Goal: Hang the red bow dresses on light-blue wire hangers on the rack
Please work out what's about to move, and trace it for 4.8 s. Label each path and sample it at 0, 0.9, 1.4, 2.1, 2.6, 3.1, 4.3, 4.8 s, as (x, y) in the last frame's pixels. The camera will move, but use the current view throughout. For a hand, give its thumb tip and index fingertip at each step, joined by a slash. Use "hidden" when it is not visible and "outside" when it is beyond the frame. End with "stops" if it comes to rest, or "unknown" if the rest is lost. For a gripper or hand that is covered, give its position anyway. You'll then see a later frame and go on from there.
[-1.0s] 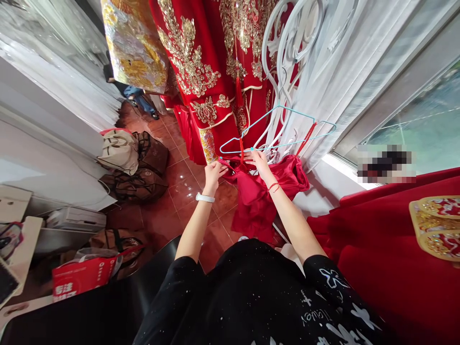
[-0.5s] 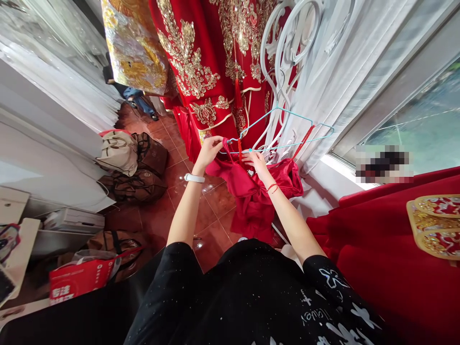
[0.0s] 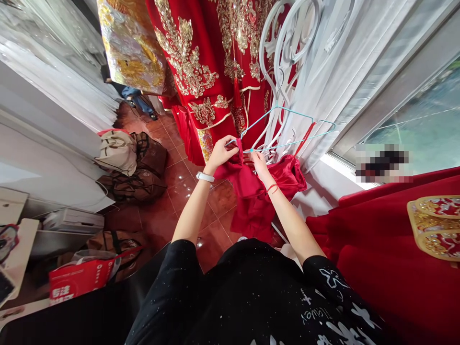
red bow dress: (254, 190) (263, 185) (269, 189) (275, 187) (274, 185) (267, 183) (254, 190) (258, 188)
left hand: (240, 149)/(239, 144) (247, 146)/(239, 148) (247, 149)/(234, 150) (247, 149)/(233, 150) (247, 148)/(230, 150) (239, 145)/(232, 139) (226, 141)/(225, 136) (245, 140)/(245, 133)
right hand: (249, 146)/(243, 153) (314, 178)/(314, 177) (343, 153)/(345, 149) (338, 126)/(336, 124) (326, 128)/(323, 126) (340, 140)/(349, 126) (235, 149)/(236, 149) (238, 150)/(239, 152)

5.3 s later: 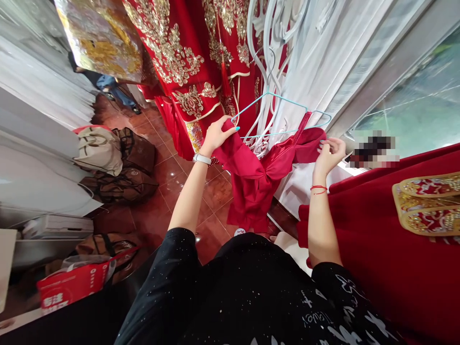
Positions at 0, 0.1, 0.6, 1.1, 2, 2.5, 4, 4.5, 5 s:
red bow dress: (262, 175) (261, 175) (262, 178) (266, 174) (266, 179) (267, 178) (252, 174) stops
light-blue wire hanger: (272, 113) (271, 114) (268, 114) (268, 116) (267, 116) (266, 115) stops
left hand: (238, 129)/(233, 121) (238, 130)/(232, 118) (291, 138)/(293, 125) (303, 134)/(298, 135) (306, 133)/(304, 129) (304, 134)/(303, 135) unknown
right hand: (320, 144)/(322, 138) (323, 148)/(330, 138) (317, 146)/(316, 149) (336, 133)/(332, 136) (342, 109)/(335, 118) (319, 116)/(316, 117) unknown

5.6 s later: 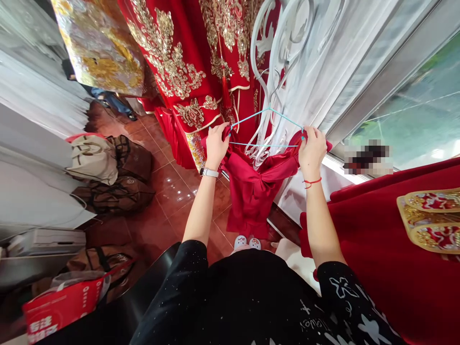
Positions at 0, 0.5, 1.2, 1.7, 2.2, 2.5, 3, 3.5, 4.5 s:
red bow dress: (257, 182) (257, 184) (254, 191) (251, 192) (252, 197) (253, 198) (256, 200) (257, 205) (250, 199)
left hand: (228, 136)/(230, 124) (223, 139)/(224, 128) (203, 162)/(210, 156) (211, 162)/(214, 159) (222, 171)/(225, 168) (223, 171)/(223, 169) (223, 172)/(219, 164) (223, 174)/(221, 166) (215, 166)/(191, 146)
right hand: (305, 141)/(300, 129) (307, 135)/(299, 132) (300, 144)/(290, 140) (294, 151)/(288, 150) (298, 165)/(294, 163) (295, 168)/(289, 168) (299, 176)/(294, 179) (299, 181)/(301, 184) (279, 139)/(276, 147)

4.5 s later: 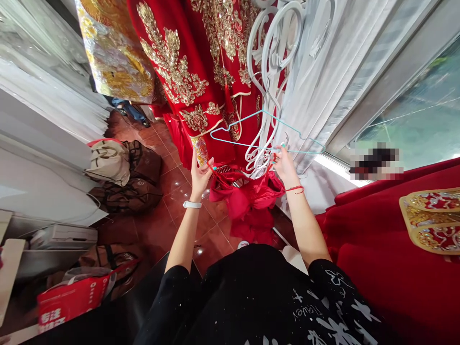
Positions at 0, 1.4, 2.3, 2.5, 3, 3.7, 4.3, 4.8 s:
red bow dress: (250, 201) (267, 197) (255, 194) (255, 190) (253, 191) (258, 190) (267, 186) (266, 186)
left hand: (215, 168)/(194, 149) (231, 142)/(236, 143) (219, 165)/(222, 160) (209, 147)/(205, 146) (216, 133)/(203, 110) (230, 151)/(228, 140) (232, 147)/(232, 141) (234, 149)/(236, 146)
right hand: (278, 141)/(276, 150) (313, 133)/(329, 106) (296, 132)/(297, 134) (296, 130)/(296, 134) (295, 132)/(295, 135) (303, 169)/(306, 164) (334, 143)/(337, 138) (298, 127)/(302, 127)

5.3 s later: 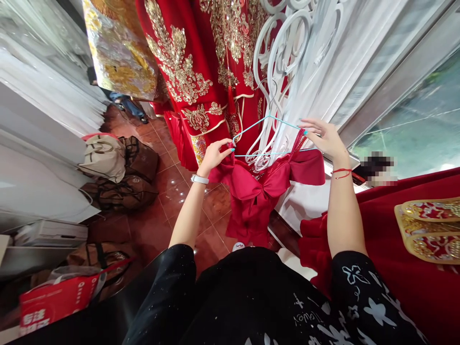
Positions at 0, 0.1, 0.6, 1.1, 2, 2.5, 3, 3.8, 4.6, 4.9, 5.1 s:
red bow dress: (260, 189) (260, 190) (262, 191) (260, 192) (257, 187) (251, 187) (259, 187) (271, 187) (268, 183) (258, 176) (258, 176)
left hand: (232, 150)/(234, 145) (233, 150)/(234, 145) (235, 150)/(234, 144) (235, 151)/(234, 144) (226, 165)/(220, 146) (216, 152)/(213, 145) unknown
right hand: (301, 135)/(300, 128) (299, 137)/(300, 132) (297, 131)/(300, 131) (294, 133)/(298, 132) (289, 143)/(289, 136) (227, 148)/(226, 148) (292, 146)/(293, 136) (328, 155)/(326, 153) (305, 165)/(304, 157) unknown

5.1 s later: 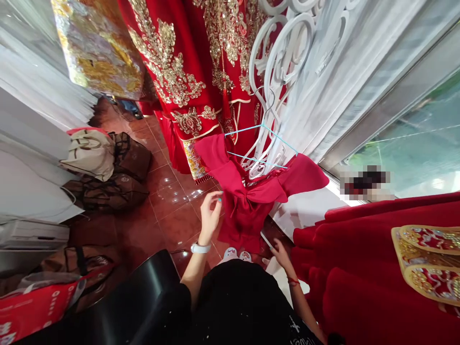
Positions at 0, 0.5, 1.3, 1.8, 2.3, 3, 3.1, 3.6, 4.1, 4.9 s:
red bow dress: (248, 194) (245, 199) (250, 195) (246, 217) (247, 219) (240, 210) (242, 210) (243, 213) (250, 216) (250, 210)
light-blue wire hanger: (260, 145) (261, 144) (264, 145) (281, 144) (281, 144) (281, 144) (281, 144) (274, 150) (264, 146) (261, 144)
left hand: (222, 199)/(223, 194) (228, 145)/(223, 132) (204, 142)/(206, 139) (209, 182)/(214, 179) (212, 183)/(212, 188) (206, 159)/(205, 155) (208, 157)/(207, 153) (224, 158)/(224, 156) (227, 155)/(229, 156) (211, 162)/(211, 155)
right hand: (271, 245)/(271, 241) (293, 160)/(296, 151) (308, 153)/(302, 147) (297, 191)/(295, 191) (280, 186)/(280, 192) (283, 158)/(284, 158) (284, 158)/(285, 160) (274, 166)/(275, 168) (303, 173)/(304, 173) (301, 154)/(302, 152)

